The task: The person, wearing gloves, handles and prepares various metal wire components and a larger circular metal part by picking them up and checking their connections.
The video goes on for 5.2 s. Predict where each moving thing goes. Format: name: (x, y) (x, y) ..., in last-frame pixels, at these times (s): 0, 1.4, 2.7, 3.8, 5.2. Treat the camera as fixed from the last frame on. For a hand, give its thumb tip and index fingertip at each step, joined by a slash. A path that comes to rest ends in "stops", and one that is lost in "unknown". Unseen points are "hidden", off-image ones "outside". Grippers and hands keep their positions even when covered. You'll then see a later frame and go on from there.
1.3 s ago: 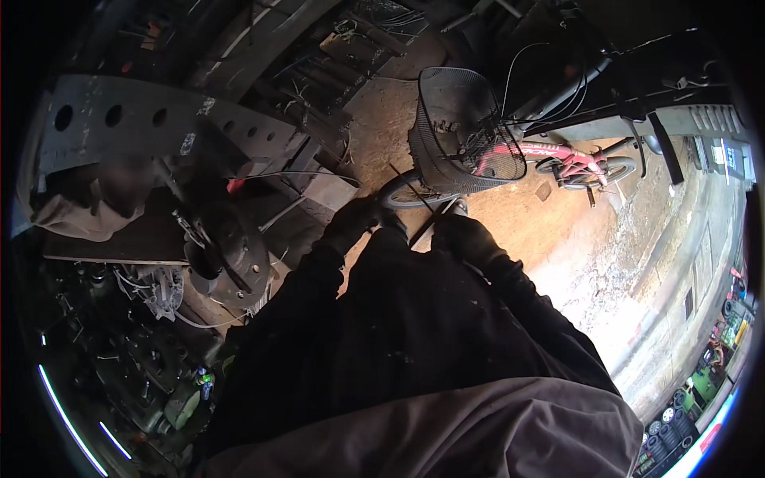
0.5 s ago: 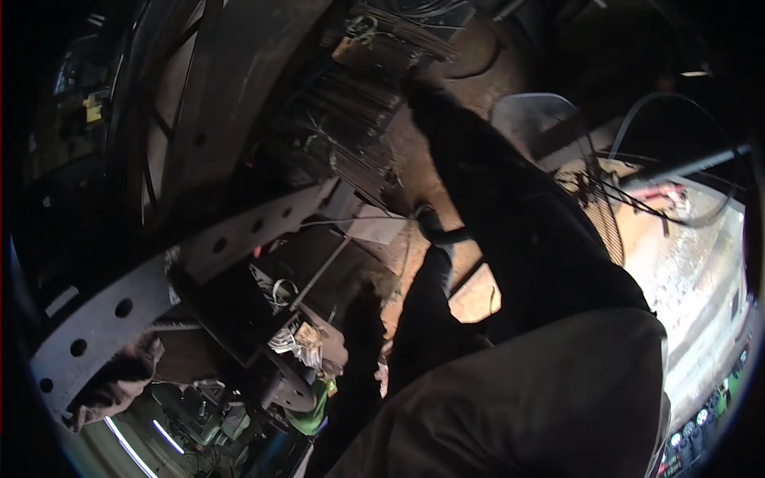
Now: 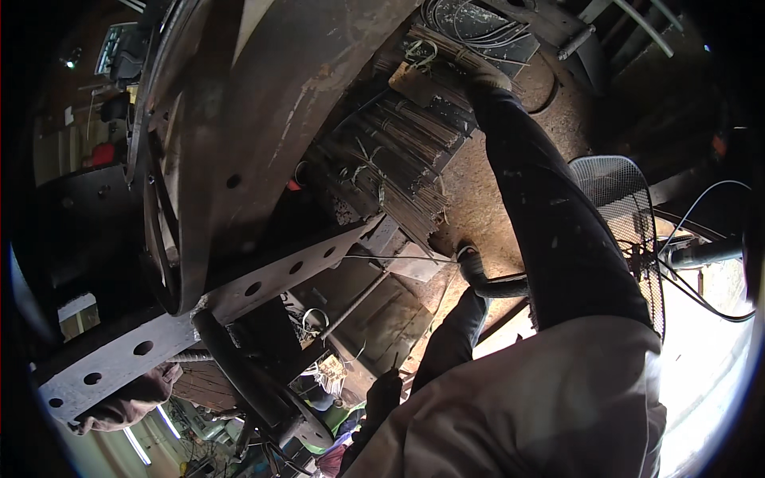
short straight metal rod: (393, 366) (403, 323) (174, 137) (176, 148) (176, 141)
curved semicircular metal wire: (452, 50) (525, 330) (291, 47) outside outside
left hand: (393, 380)/(395, 369) (463, 353)/(472, 314) (177, 157)/(177, 147) (174, 142)/(179, 134) (177, 148)/(185, 136)
right hand: (473, 80)/(475, 77) (568, 419)/(556, 410) (626, 153)/(562, 57) (321, 238)/(308, 204) (307, 107)/(283, 122)

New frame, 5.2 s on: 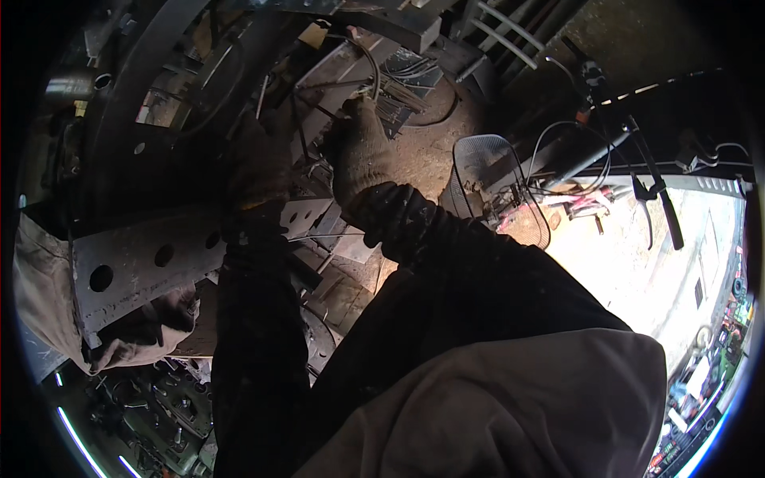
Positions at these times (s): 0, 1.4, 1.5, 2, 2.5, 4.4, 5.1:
short straight metal rod: (259, 111) (253, 116) (254, 116) (251, 108) (352, 240) (262, 103) (265, 107)
curved semicircular metal wire: (338, 36) (324, 37) (323, 38) (345, 38) (446, 136) (351, 48) (332, 38)
left hand: (272, 112)/(256, 111) (265, 109)/(246, 108) (264, 111)/(245, 112) (259, 117)/(245, 116) (389, 230)/(376, 213) (267, 110)/(252, 106) (275, 106)/(261, 105)
right hand: (364, 104)/(341, 110) (353, 90)/(340, 86) (356, 82)/(337, 88) (381, 89)/(379, 95) (399, 181)/(378, 180) (396, 75)/(370, 87) (370, 92)/(359, 95)

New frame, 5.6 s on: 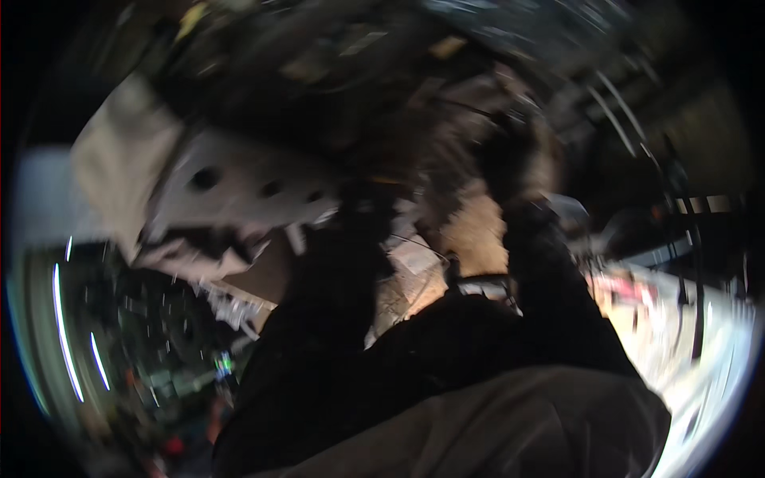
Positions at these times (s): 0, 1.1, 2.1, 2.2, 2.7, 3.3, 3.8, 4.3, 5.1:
short straight metal rod: hidden hidden (424, 95) (434, 100) (442, 158) (441, 154) (472, 164) (466, 166) (441, 145)
curved semicircular metal wire: hidden hidden (485, 65) (493, 70) (503, 84) stops
left hand: (427, 128)/(416, 115) (435, 108)/(422, 102) (427, 98)/(416, 83) (446, 109)/(434, 89) (465, 176)/(450, 157) (455, 166)/(449, 153) (486, 166)/(472, 158) (480, 168)/(468, 153) (460, 155)/(453, 141)
right hand: (526, 113)/(501, 108) (518, 90)/(503, 82) (492, 132)/(509, 112) (499, 143)/(505, 119) (480, 150)/(472, 135) (479, 142)/(468, 139) (486, 151)/(484, 131) (488, 157)/(481, 136) (475, 134)/(466, 130)

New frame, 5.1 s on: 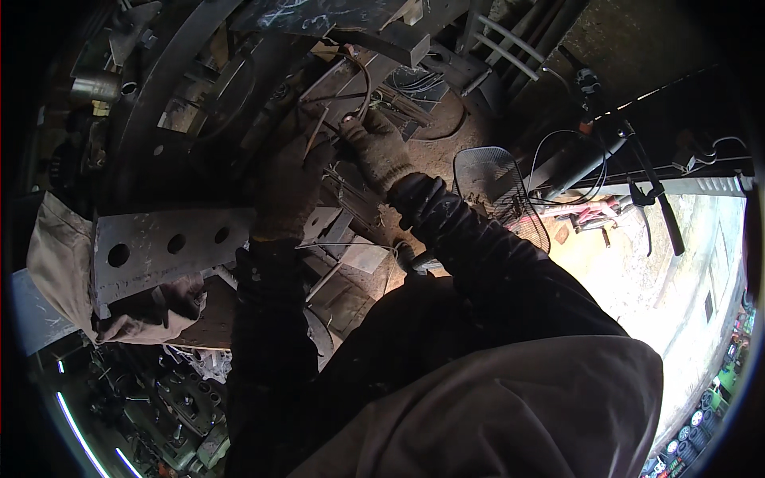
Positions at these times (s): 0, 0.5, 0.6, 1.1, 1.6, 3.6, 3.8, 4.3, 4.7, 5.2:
short straight metal rod: (310, 146) (342, 155) (323, 156) (276, 192) (308, 229) (323, 177) (324, 175) (295, 146) (317, 150) (310, 146)
curved semicircular metal wire: (357, 63) (362, 63) (363, 60) (296, 170) (319, 186) (357, 68) (364, 68) (368, 74) (362, 70) (363, 68)
left hand: (329, 147)/(323, 137) (360, 158)/(350, 131) (346, 153)/(330, 123) (313, 162)/(311, 154) (291, 180)/(307, 166) (337, 145)/(347, 146) (334, 142)/(343, 146) (314, 135)/(305, 132) (330, 154)/(312, 145) (325, 149)/(308, 144)
right hand: (345, 121)/(341, 120) (378, 140)/(369, 128) (377, 136)/(369, 121) (356, 194)/(359, 175) (385, 181)/(373, 169) (366, 100)/(370, 92) (367, 111)/(363, 106) (359, 120)/(349, 122) (349, 119)/(342, 122) (346, 115)/(344, 118)

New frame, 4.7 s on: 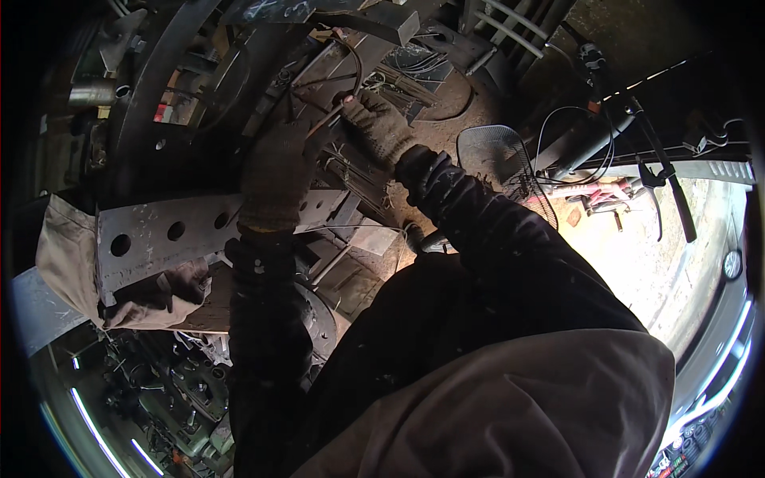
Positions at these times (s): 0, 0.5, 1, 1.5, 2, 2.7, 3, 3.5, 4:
short straight metal rod: (311, 134) (303, 131) (306, 126) (297, 132) (344, 149) (274, 171) (265, 210) (277, 229) (302, 193)
curved semicircular metal wire: (353, 53) (353, 50) (352, 48) (350, 50) (361, 48) (418, 103) (402, 80) (353, 99) (336, 59)
left hand: (323, 137)/(306, 129) (318, 132)/(302, 128) (318, 132)/(300, 127) (310, 133)/(297, 126) (358, 144)/(341, 131) (299, 164)/(301, 151) (298, 181)/(303, 162) (275, 188)/(307, 166) (305, 165)/(324, 148)
right hand: (341, 101)/(336, 105) (339, 98)/(338, 101) (337, 102)/(332, 100) (330, 107)/(331, 106) (382, 105)/(376, 96) (475, 109)/(446, 112) (514, 79)/(475, 89) (524, 122)/(470, 87) (421, 161)/(398, 134)

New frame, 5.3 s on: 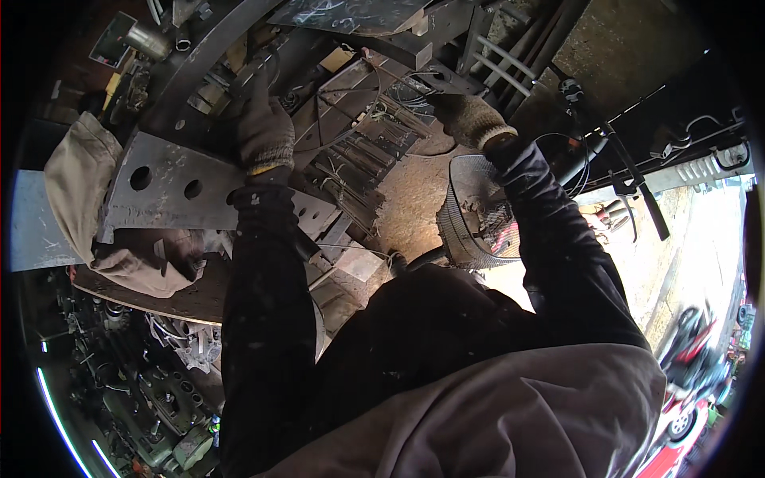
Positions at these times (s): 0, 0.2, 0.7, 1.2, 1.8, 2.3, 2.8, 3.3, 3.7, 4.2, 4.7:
short straight metal rod: hidden hidden (399, 90) (390, 103) (385, 102) (385, 94) (387, 91) (384, 85) (379, 99) (420, 176) hidden
curved semicircular metal wire: (329, 38) (324, 36) (298, 41) (310, 40) (308, 43) (305, 43) (308, 36) (314, 36) (294, 45) (325, 23) (342, 132)
left hand: (274, 96)/(264, 80) (277, 107)/(276, 93) (298, 104)/(285, 115) (303, 102)/(288, 109) (303, 106)/(289, 111) (302, 107)/(289, 112) (303, 104)/(291, 108) (307, 103)/(294, 107) (291, 107)/(284, 97) (295, 80)/(285, 45) (327, 202)/(304, 161)
right hand: (446, 113)/(430, 96) (442, 117)/(420, 99) (423, 105)/(407, 111) (380, 129)/(373, 122) (372, 116)/(366, 117) (369, 109)/(370, 111) (375, 107)/(374, 109) (378, 92)/(369, 99) (382, 126)/(371, 129) (410, 205)/(398, 196) (461, 195)/(451, 186)

